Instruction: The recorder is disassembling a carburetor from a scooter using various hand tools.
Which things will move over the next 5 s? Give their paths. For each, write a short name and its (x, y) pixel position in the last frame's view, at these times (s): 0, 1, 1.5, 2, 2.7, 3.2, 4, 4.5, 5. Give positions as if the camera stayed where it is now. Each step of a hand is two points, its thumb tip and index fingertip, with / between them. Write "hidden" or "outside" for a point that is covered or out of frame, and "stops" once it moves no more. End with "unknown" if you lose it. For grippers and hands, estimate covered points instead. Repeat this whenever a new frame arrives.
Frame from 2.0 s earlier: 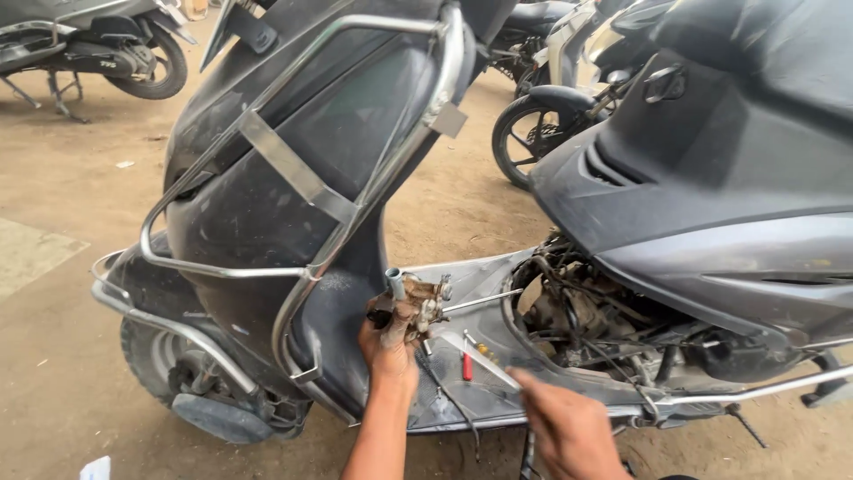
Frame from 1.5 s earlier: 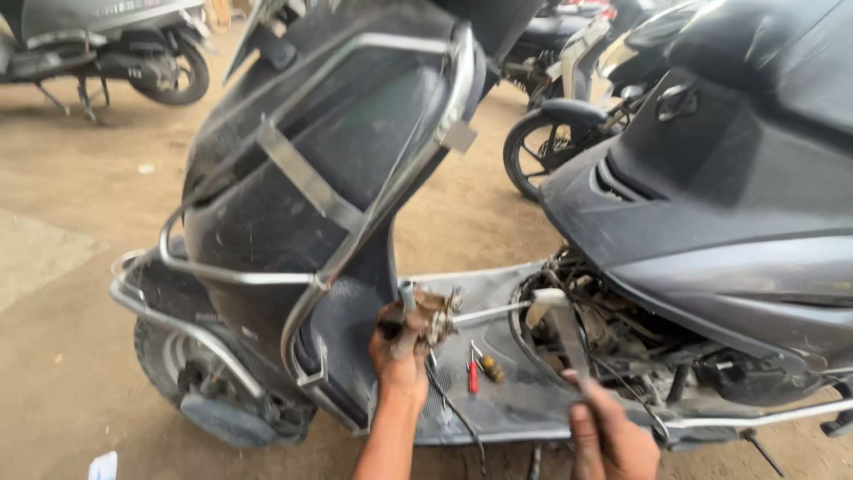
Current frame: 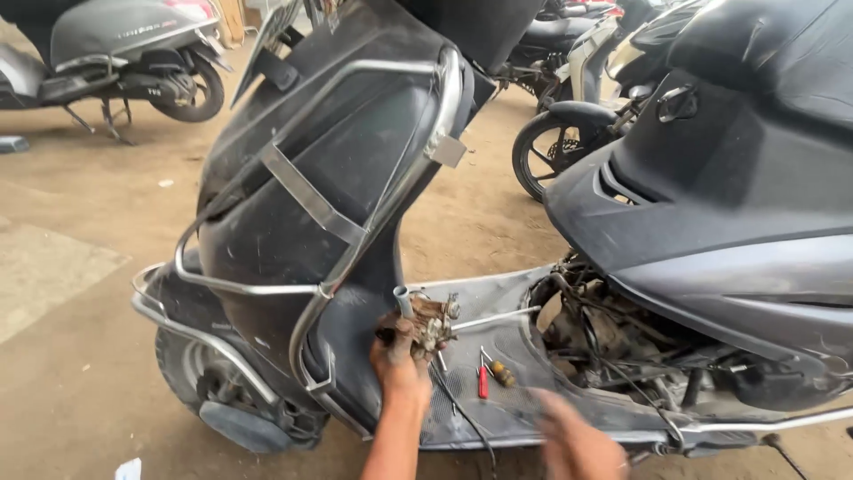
carburetor body: (421, 323) (433, 333) (420, 320) (429, 324) (423, 333) (426, 341) (427, 344) (457, 406) (440, 440)
long silver wrench: (536, 373) (586, 370) (481, 376) (564, 352) (547, 378) (517, 386) (527, 356) stops
left hand: (411, 321)/(408, 312) (420, 326)/(418, 323) (409, 321)/(411, 312) (411, 326)/(410, 317) (404, 329)/(404, 324) (404, 328)/(404, 323) (399, 346)/(406, 334) (426, 404)/(438, 384) (441, 447)/(410, 407)
right hand: (560, 419)/(560, 393) (577, 418)/(577, 394) (547, 433)/(542, 394) (552, 425)/(554, 395) (554, 427)/(551, 400) (529, 427)/(529, 409) (508, 396)/(526, 358) (446, 459)/(457, 392) outside/(439, 426)

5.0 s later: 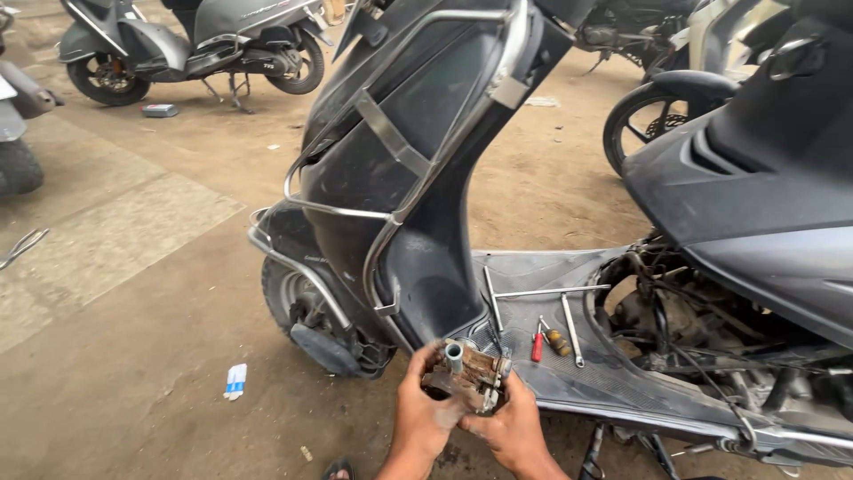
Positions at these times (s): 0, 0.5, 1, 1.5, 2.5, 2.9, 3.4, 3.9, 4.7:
carburetor body: (469, 377) (451, 387) (436, 377) (453, 376) (436, 368) (428, 359) (410, 356) (386, 354) (358, 404)
metal carburetor float bowl: hidden hidden hidden hidden hidden (450, 395) (439, 391) (438, 391) (470, 382)
white plastic carburetor float: hidden hidden hidden hidden hidden hidden (431, 382) (405, 370) (368, 414)
left hand: (469, 378)/(446, 345) (487, 439)/(426, 317) (460, 397)/(423, 351) (487, 398)/(446, 335) (469, 388)/(424, 338) (460, 370)/(411, 343) (424, 343)/(399, 336) (359, 319)/(373, 329) (306, 375)/(371, 370)
right hand: (457, 416)/(471, 368) (438, 423)/(445, 376) (428, 430)/(434, 377) (413, 426)/(417, 396) (399, 426)/(407, 388) (407, 431)/(407, 383) (407, 420)/(413, 383) (410, 424)/(413, 379) (441, 419)/(445, 369)

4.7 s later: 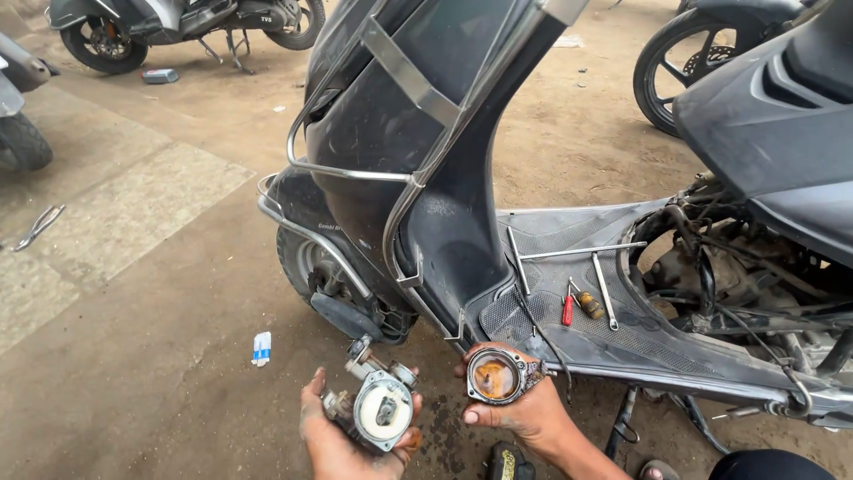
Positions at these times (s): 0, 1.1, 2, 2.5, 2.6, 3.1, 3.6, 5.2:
carburetor body: (373, 400) (415, 396) (414, 387) (416, 386) (416, 386) (417, 384) (422, 387) hidden
metal carburetor float bowl: (496, 376) (496, 387) (503, 376) (496, 390) (496, 392) (492, 398) (494, 403) (546, 338)
white plastic carburetor float: (384, 411) (426, 404) (425, 395) (427, 394) (427, 394) (427, 391) (433, 394) hidden
left hand: (316, 371)/(386, 362) (354, 372)/(421, 357) (351, 364)/(407, 349) (351, 364)/(409, 349) (351, 365)/(411, 351) (350, 362)/(415, 354) (355, 360)/(422, 354) unknown
right hand: (464, 419)/(468, 361) (489, 431)/(495, 353) (499, 416)/(516, 344) (495, 424)/(511, 351) (495, 426)/(510, 348) (499, 441)/(499, 361) (506, 440)/(498, 364) (547, 366)/(546, 319)

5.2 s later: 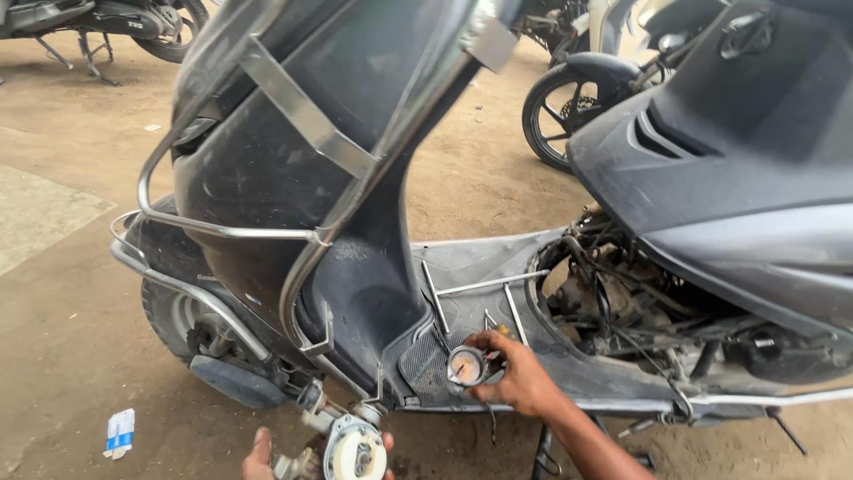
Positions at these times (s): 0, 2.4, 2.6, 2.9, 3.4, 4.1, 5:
carburetor body: hidden hidden hidden (354, 451) outside outside outside
metal carburetor float bowl: (468, 365) (481, 301) stops
white plastic carburetor float: hidden hidden hidden (373, 470) outside outside outside
right hand: (470, 395)/(466, 346) (478, 321)/(486, 286) (482, 320)/(491, 282) (510, 316)/(506, 282) outside outside/(487, 468) outside

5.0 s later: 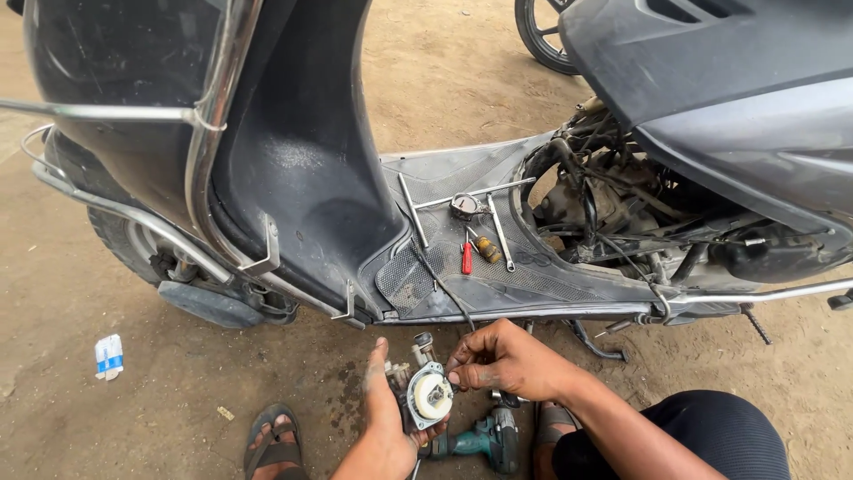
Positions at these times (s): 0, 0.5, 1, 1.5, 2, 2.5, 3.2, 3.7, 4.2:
carburetor body: (422, 391) (425, 385) (429, 377) (429, 378) (430, 378) (433, 377) (433, 379) (430, 376) (425, 373)
white plastic carburetor float: (432, 396) (436, 390) (441, 383) (440, 385) (443, 383) (446, 382) (444, 386) (441, 382) (434, 378)
left hand: (378, 342)/(431, 372) (378, 336)/(427, 365) (381, 328)/(429, 348) (381, 332)/(430, 349) (381, 333)/(432, 353) (383, 332)/(435, 352) (384, 331)/(435, 350) (379, 327)/(427, 347) (372, 327)/(435, 353)
right hand: (454, 380)/(452, 378) (464, 385)/(451, 368) (456, 415)/(438, 357) (456, 418)/(435, 359) (462, 415)/(441, 359) (466, 416)/(444, 358) (465, 416)/(442, 360) (468, 406)/(452, 345) (470, 388)/(462, 349)

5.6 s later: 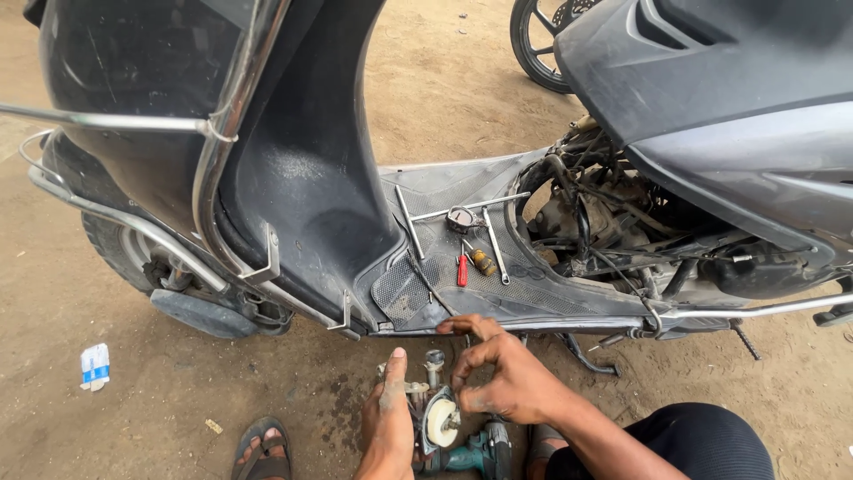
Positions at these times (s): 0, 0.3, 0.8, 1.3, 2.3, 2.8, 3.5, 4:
carburetor body: (431, 411) (446, 404) (424, 369) (427, 365) (445, 328) (443, 328) stops
white plastic carburetor float: (443, 421) (455, 412) (435, 373) (439, 369) (457, 329) (455, 328) (452, 321) (464, 306)
left hand: (394, 351)/(423, 379) (402, 345)/(448, 379) (379, 326)/(434, 354) (380, 325)/(431, 346) (399, 294)/(450, 314) (399, 292)/(445, 312) (393, 288)/(435, 312) (391, 295)/(440, 313)
right hand: (466, 408)/(459, 394) (489, 327)/(485, 323) (487, 320)/(486, 277) (464, 396)/(438, 343) (471, 370)/(452, 306) (472, 373)/(454, 307) (471, 358)/(451, 306) (487, 338)/(466, 289)

